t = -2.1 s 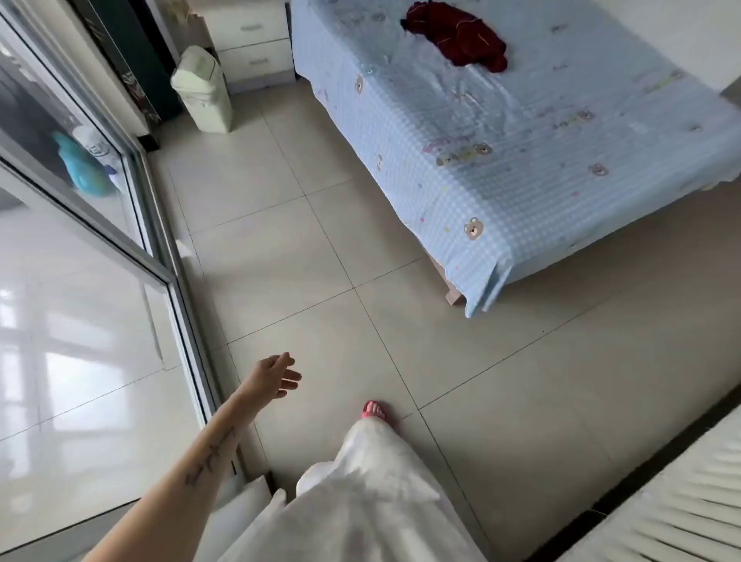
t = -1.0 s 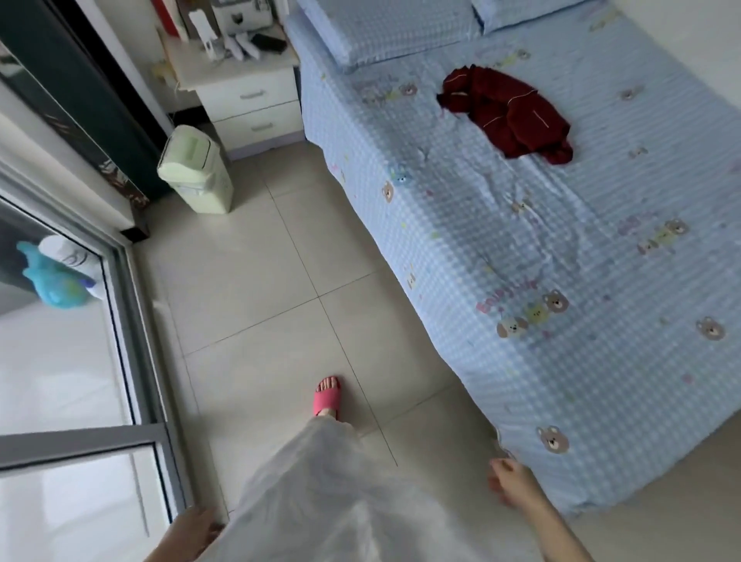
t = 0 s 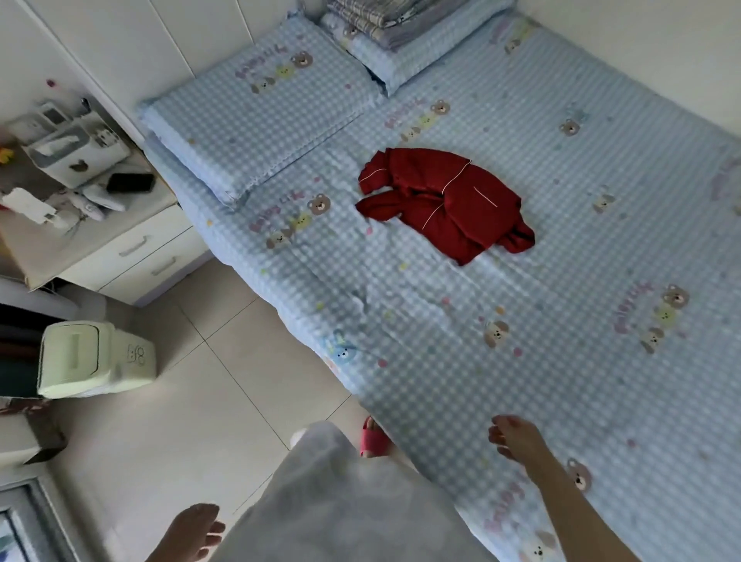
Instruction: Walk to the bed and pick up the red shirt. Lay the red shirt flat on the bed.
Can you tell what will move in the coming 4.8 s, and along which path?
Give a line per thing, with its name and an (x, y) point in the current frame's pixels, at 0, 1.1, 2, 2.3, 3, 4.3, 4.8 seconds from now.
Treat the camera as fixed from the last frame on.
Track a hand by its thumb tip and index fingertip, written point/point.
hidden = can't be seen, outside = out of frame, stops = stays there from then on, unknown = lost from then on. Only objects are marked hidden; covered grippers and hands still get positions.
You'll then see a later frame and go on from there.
red satin pajama shirt: (449, 203) (449, 203) (420, 249) (416, 255) (425, 233) (438, 215) (473, 237)
left hand: (210, 519)/(212, 527) (374, 236)/(381, 218) (331, 273)/(328, 285) (365, 265)/(356, 272) (363, 176)/(368, 166) (509, 204)/(508, 206) (600, 258)/(596, 259)
right hand: (495, 422)/(490, 428) (463, 252)/(474, 263) (435, 347)/(445, 347) (454, 331)/(458, 335) (504, 234)/(506, 236) (545, 268)/(546, 268) (662, 324)/(661, 329)

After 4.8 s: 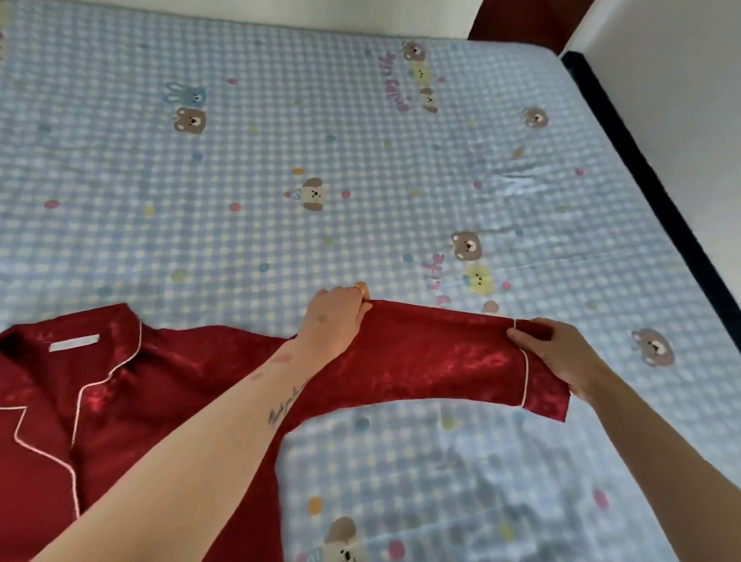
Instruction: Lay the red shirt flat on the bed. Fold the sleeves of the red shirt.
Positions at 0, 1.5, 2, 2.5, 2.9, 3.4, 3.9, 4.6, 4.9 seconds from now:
red satin pajama shirt: (150, 452) hidden outside outside outside outside outside outside outside

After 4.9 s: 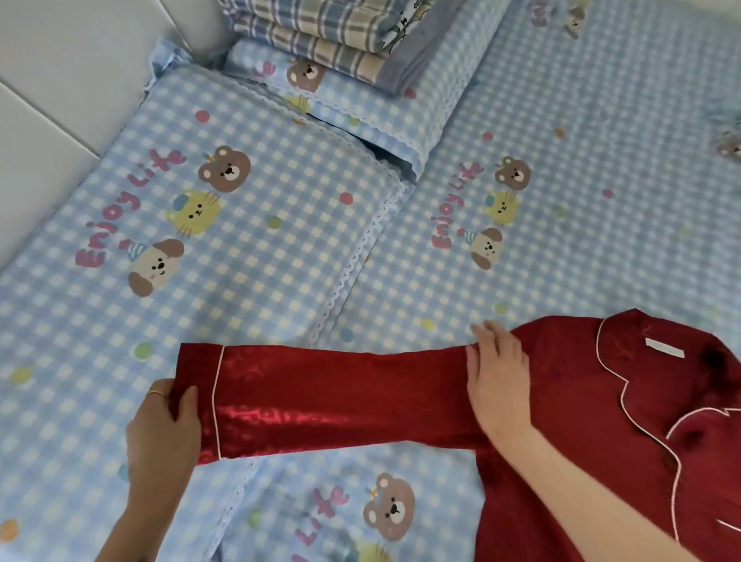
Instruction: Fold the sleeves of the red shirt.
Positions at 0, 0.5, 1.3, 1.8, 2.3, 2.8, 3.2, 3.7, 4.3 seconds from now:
red satin pajama shirt: (614, 463) outside (705, 551) (716, 557) outside outside outside outside outside
left hand: (191, 388)/(189, 387) (424, 429)/(438, 408) (509, 467)/(497, 431) (482, 487)/(470, 491) outside outside outside outside outside
right hand: (472, 351)/(477, 332) (400, 421)/(402, 410) outside outside outside outside outside outside outside

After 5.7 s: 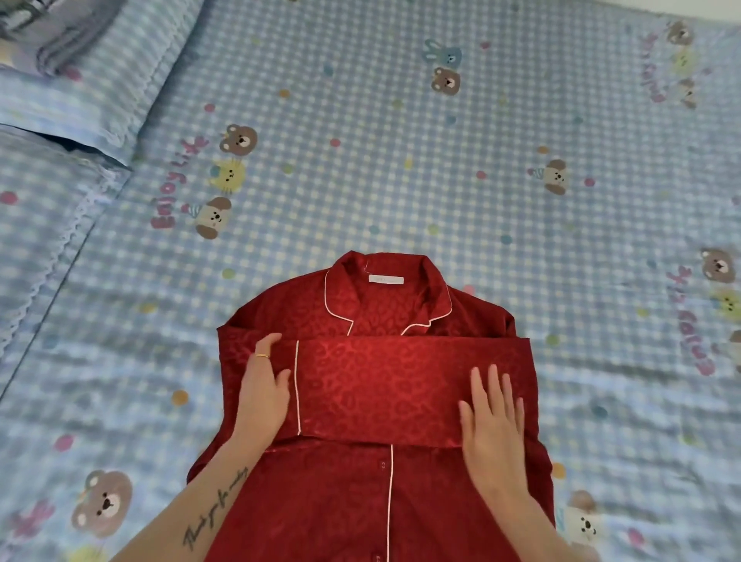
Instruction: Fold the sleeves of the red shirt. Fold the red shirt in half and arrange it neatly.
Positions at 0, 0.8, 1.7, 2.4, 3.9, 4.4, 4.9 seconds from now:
red satin pajama shirt: (376, 435) (374, 445) (374, 445) (373, 418) (378, 384) (386, 377) (386, 377)
left hand: (286, 373)/(282, 333) (216, 459)/(195, 451) outside (187, 556)/(204, 549) (245, 266)/(237, 273) (345, 359)/(340, 322) (433, 315)/(471, 288)
right hand: (467, 401)/(478, 369) (569, 472)/(574, 442) outside outside (544, 319)/(554, 308) (375, 363)/(375, 328) (544, 428)/(574, 411)

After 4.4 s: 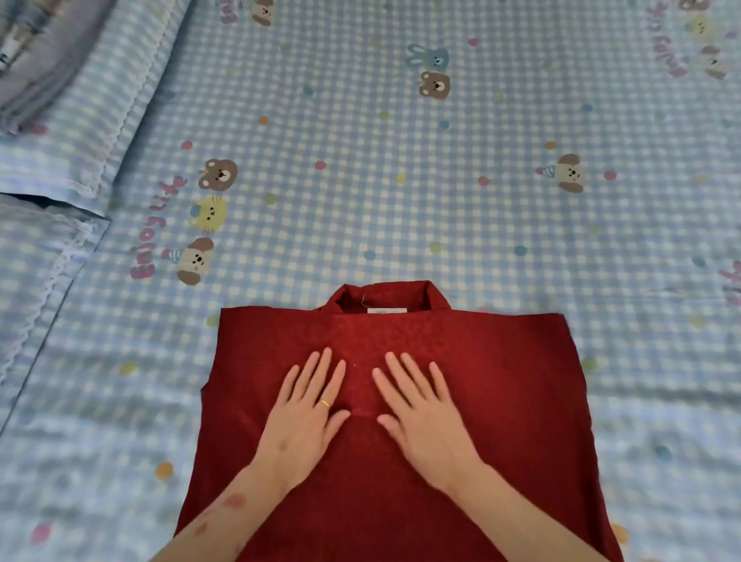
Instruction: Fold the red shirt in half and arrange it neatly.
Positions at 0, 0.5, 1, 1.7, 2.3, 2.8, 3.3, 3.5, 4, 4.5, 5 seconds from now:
red satin pajama shirt: (394, 435) (394, 435) (421, 435) (420, 438) (292, 436) (285, 429) (299, 428) (309, 440) (316, 452) outside hidden
left hand: (347, 409)/(339, 364) (444, 350)/(485, 316) (530, 362)/(539, 375) (507, 359)/(544, 374) (213, 359)/(234, 365) (221, 450)/(225, 411) (192, 503)/(190, 506) outside (342, 559)/outside outside unknown
right hand: (382, 412)/(378, 370) (594, 479)/(629, 454) (554, 527)/(566, 523) (551, 536)/(564, 529) outside/(203, 539) (364, 370)/(376, 334) (370, 430)/(380, 429) (393, 385)/(413, 363) (380, 375)/(382, 371) outside unknown

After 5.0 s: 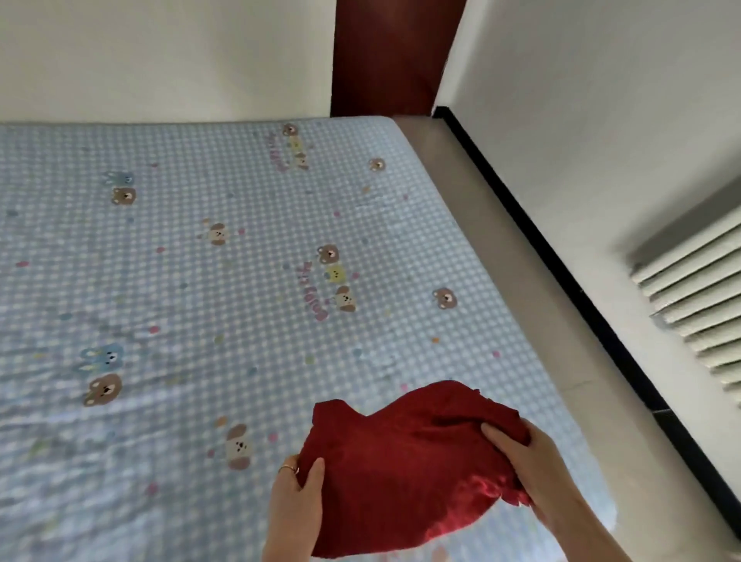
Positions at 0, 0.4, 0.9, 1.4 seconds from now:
red satin pajama shirt: (411, 469) (492, 391) (481, 354) (472, 369)
left hand: (321, 460)/(320, 458) (414, 375)/(413, 380) (437, 368)/(429, 370) (421, 394)/(422, 397)
right hand: (478, 429)/(484, 427) (562, 364)/(563, 368) (537, 365)/(542, 366) (526, 364)/(535, 365)

